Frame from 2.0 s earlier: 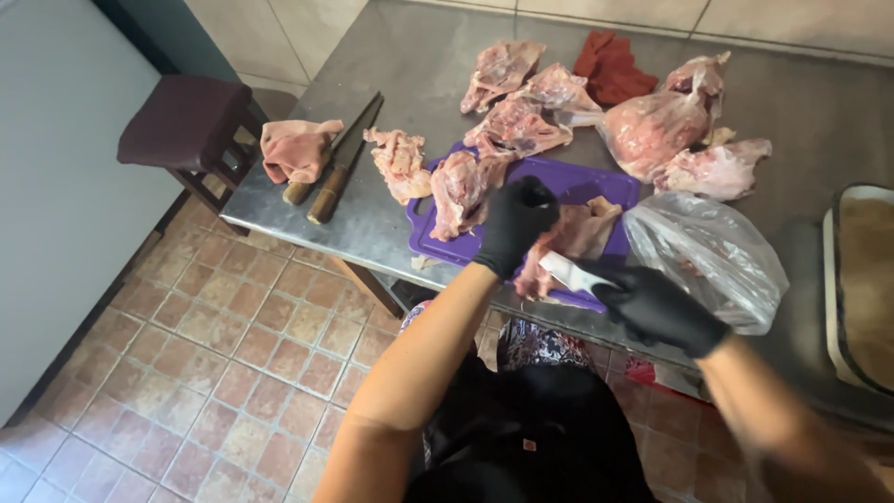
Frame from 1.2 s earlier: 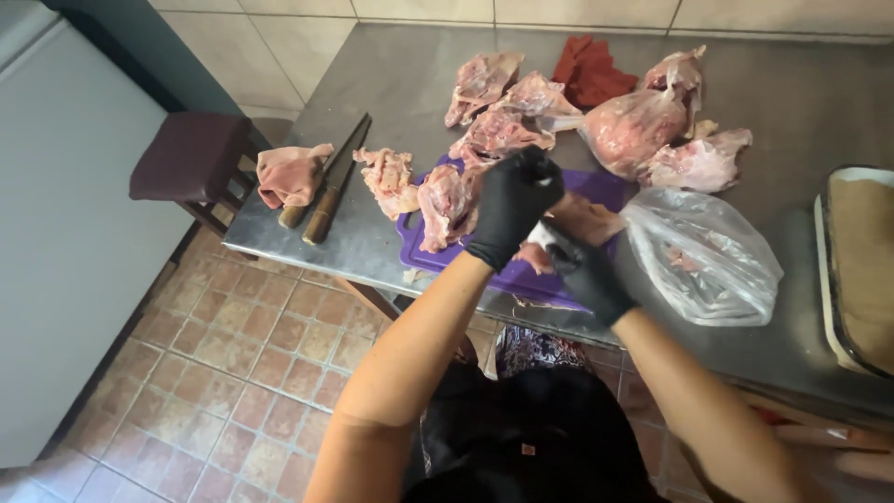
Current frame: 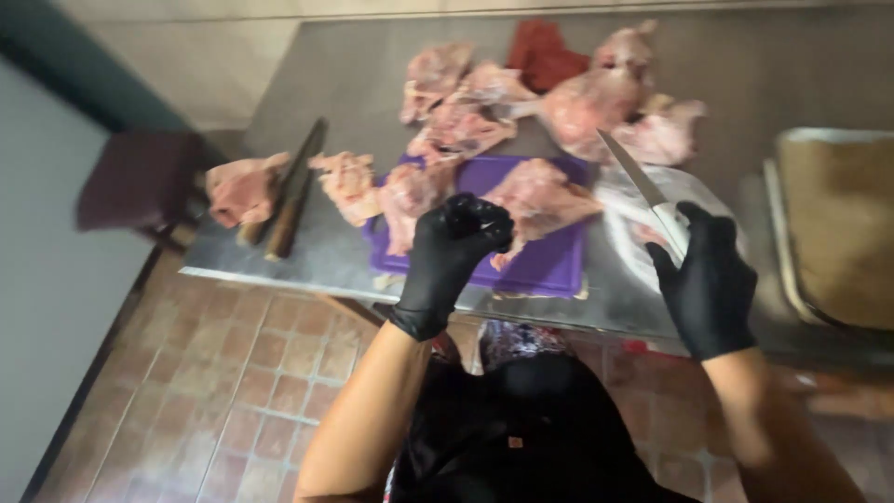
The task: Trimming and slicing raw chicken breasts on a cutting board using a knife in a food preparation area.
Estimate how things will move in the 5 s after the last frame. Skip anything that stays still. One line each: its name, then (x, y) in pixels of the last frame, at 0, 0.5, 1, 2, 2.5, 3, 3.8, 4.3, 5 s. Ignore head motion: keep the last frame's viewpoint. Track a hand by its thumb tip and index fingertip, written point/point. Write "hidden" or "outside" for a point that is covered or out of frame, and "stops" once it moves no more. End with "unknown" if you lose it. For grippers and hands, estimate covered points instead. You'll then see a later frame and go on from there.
white-handled knife: (657, 205) (740, 181) (779, 210) (547, 229) (563, 231) (537, 249) (676, 285) (663, 258) (614, 316)
raw bone-in chicken breast: (541, 204) (541, 204) (553, 195) (501, 225) (490, 224) (488, 226) (465, 222) (465, 222) (489, 217)
open clear plastic bag: (657, 231) (673, 230) (662, 227) (662, 227) (662, 227) (662, 227) (662, 227) (694, 238) (673, 240)
left hand: (509, 234)/(503, 226) (681, 233)/(676, 232) (541, 209)/(516, 170) (501, 248)/(476, 209) (481, 247)/(449, 220) (502, 257)/(450, 227) (555, 225)/(546, 177) (660, 250)/(664, 238) (486, 203)/(461, 178)
right hand: (652, 250)/(679, 212) (721, 223)/(729, 231) (757, 253)/(763, 235) (564, 259)/(554, 234) (565, 251)/(561, 212) (543, 273)/(543, 259) (677, 303)/(684, 265) (662, 284)/(673, 246) (647, 352)/(639, 309)

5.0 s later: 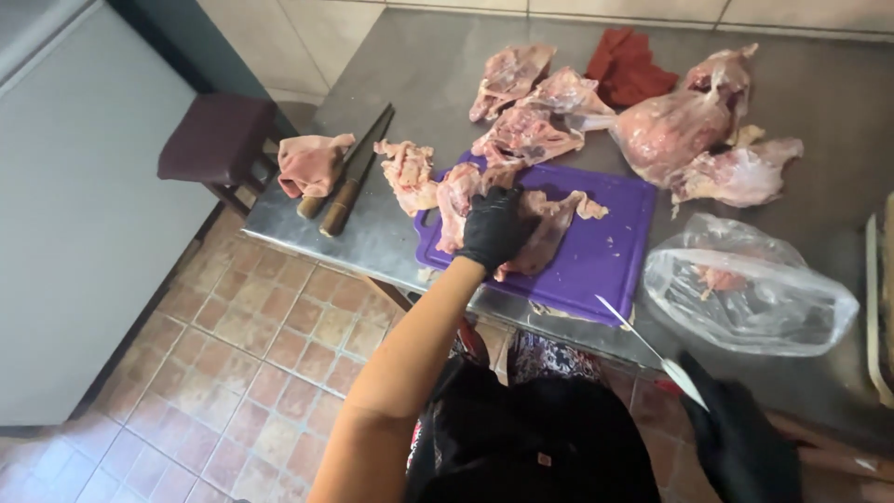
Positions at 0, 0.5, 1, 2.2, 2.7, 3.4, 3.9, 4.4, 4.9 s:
white-handled knife: (659, 358) (599, 298) (594, 276) (548, 324) (575, 337) (722, 350) (740, 406) (663, 353) (630, 338)
raw bone-in chicken breast: (542, 231) (579, 252) (571, 256) (563, 242) (586, 220) (550, 227) (550, 227) (583, 240) (575, 233)
small sliver of chicken meat: hidden hidden hidden (532, 288) (561, 284) (723, 296) hidden hidden hidden
left hand: (542, 216)/(520, 187) (574, 249)/(573, 211) (574, 252)/(572, 209) (562, 232)/(541, 211) (561, 249)/(569, 228) (705, 365)/(736, 312) (669, 288)/(672, 253) (541, 232)/(580, 189) (546, 245)/(532, 243)
right hand: (689, 403)/(689, 356) (645, 343)/(603, 299) (640, 294)/(589, 270) (559, 351)/(561, 319) (592, 353)/(582, 320) (729, 353)/(731, 327) (761, 438)/(755, 397) (684, 383)/(676, 340) (650, 372)/(646, 333)

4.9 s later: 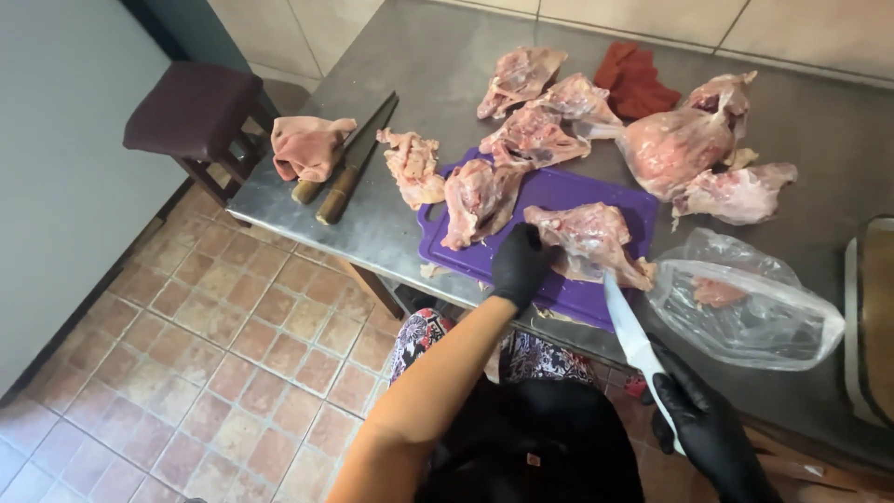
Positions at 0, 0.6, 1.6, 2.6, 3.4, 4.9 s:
white-handled knife: (637, 347) (599, 314) (556, 265) (584, 315) (527, 254) (699, 376)
small chicken trimming: hidden hidden hidden (518, 258) (514, 258) (737, 316)
left hand: (556, 250)/(541, 247) (543, 243)/(535, 247) (536, 252)/(531, 241) (516, 259)/(510, 257) (514, 270)/(505, 262) (574, 257)/(575, 193)
right hand: (657, 382)/(652, 343) (623, 356)/(618, 320) (564, 288)/(560, 258) (600, 345)/(576, 299) (535, 300)/(534, 259) (721, 420)/(717, 379)

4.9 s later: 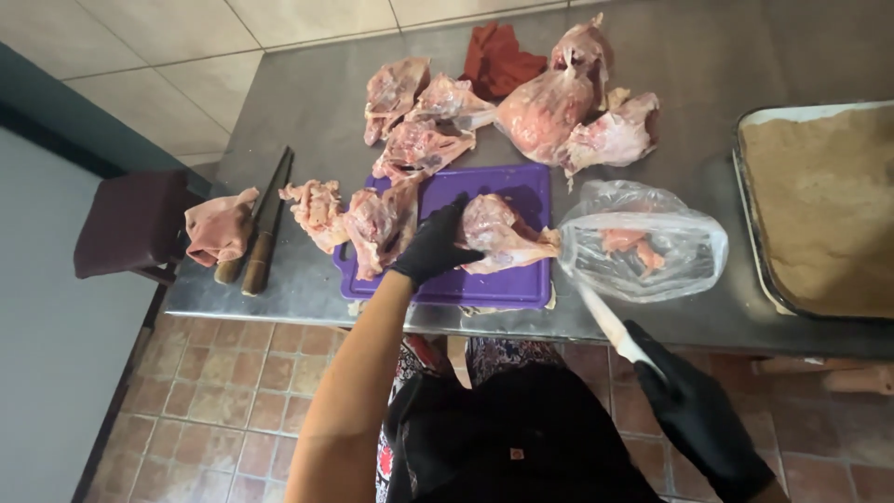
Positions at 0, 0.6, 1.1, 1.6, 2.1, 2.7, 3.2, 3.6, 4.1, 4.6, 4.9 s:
white-handled knife: (615, 330) (522, 298) (505, 282) (536, 298) (575, 315) (544, 306) (526, 310) (508, 302) (534, 289) (542, 309) (530, 298)
raw bone-in chicken breast: (500, 233) (446, 253) (446, 254) (463, 242) (488, 255) (490, 255) (484, 252) (471, 251) (470, 252) (469, 258) (457, 249)
left hand: (482, 252)/(465, 191) (419, 235)/(421, 236) (419, 255)/(405, 238) (448, 264)/(446, 287) (477, 254)/(464, 236) (491, 250)/(472, 239) (487, 251)/(474, 253) (476, 257)/(457, 261) (472, 265)/(460, 273) (470, 274)/(457, 282) (465, 251)/(454, 262)
right hand: (641, 367)/(633, 326) (542, 327)/(532, 287) (529, 306)/(511, 271) (565, 333)/(549, 289) (594, 342)/(571, 304) (569, 319)/(549, 295) (530, 327)/(537, 301) (513, 302)/(506, 291) (547, 291)/(528, 281) (552, 308)/(538, 296) (541, 303)/(535, 287)

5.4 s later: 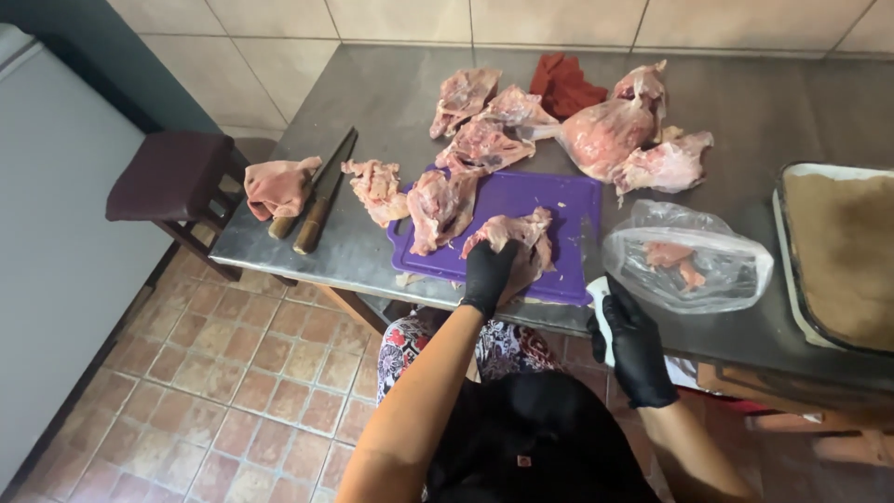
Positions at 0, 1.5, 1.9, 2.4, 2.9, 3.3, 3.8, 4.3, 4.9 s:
white-handled knife: (598, 293) (590, 267) (569, 278) (528, 263) (535, 270) (535, 279) (689, 332) (676, 301) (670, 343)
raw bone-in chicken breast: (515, 245) (502, 242) (539, 231) (540, 230) (548, 230) (523, 204) (501, 200) stops
thin strip of chicken meat: hidden hidden hidden hidden hidden (502, 269) (664, 278) hidden hidden
left hand: (521, 243)/(505, 252) (506, 229)/(484, 232) (539, 212)/(521, 203) (538, 218)/(521, 210) (538, 211)/(521, 206) (518, 180)/(503, 182) (584, 235)/(564, 206) (666, 287)/(673, 277) (596, 263)/(600, 231)
right hand: (597, 301)/(599, 285) (597, 281)/(595, 255) (608, 308)/(585, 284) (570, 286)/(534, 253) (562, 283)/(539, 266) (555, 282)/(539, 269) (702, 330)/(678, 333) (673, 291)/(666, 294) (691, 360)/(672, 349)

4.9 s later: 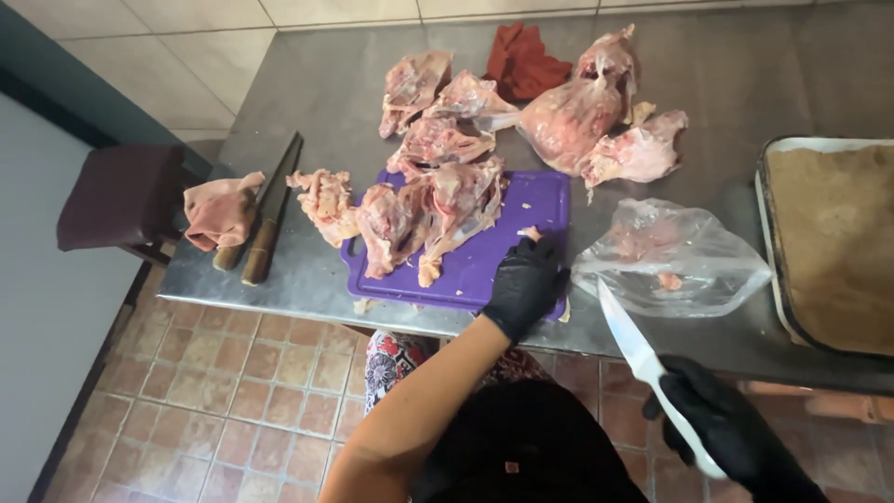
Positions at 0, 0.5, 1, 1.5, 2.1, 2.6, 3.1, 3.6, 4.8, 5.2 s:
white-handled knife: (644, 362) (597, 294) (551, 306) (510, 282) (554, 334) (558, 318) (453, 308) hidden (566, 294) (597, 300)
raw bone-in chicken breast: (461, 207) (461, 207) (461, 207) (461, 207) (461, 207) (461, 207) (461, 207) (461, 207) (486, 252) (476, 250)
small pink chunk of chicken: (531, 235) (520, 261) (511, 284) (492, 296) (646, 259) hidden hidden hidden hidden hidden
left hand: (563, 272)/(565, 237) (542, 245)/(543, 230) (502, 308)/(509, 292) (491, 311)/(502, 299) (631, 268)/(648, 253) (497, 312)/(474, 265) (425, 306)/(376, 265) (312, 339)/(268, 320) (474, 251)/(458, 242) (550, 250)/(525, 224)
right hand: (665, 382)/(646, 366) (612, 331)/(605, 302) (577, 347)/(561, 307) (535, 321)/(506, 269) (579, 388)/(568, 335) (584, 356)/(564, 301) (489, 337)/(454, 303) (329, 250)/(320, 218) (575, 334)/(578, 300) (604, 342)/(609, 308)

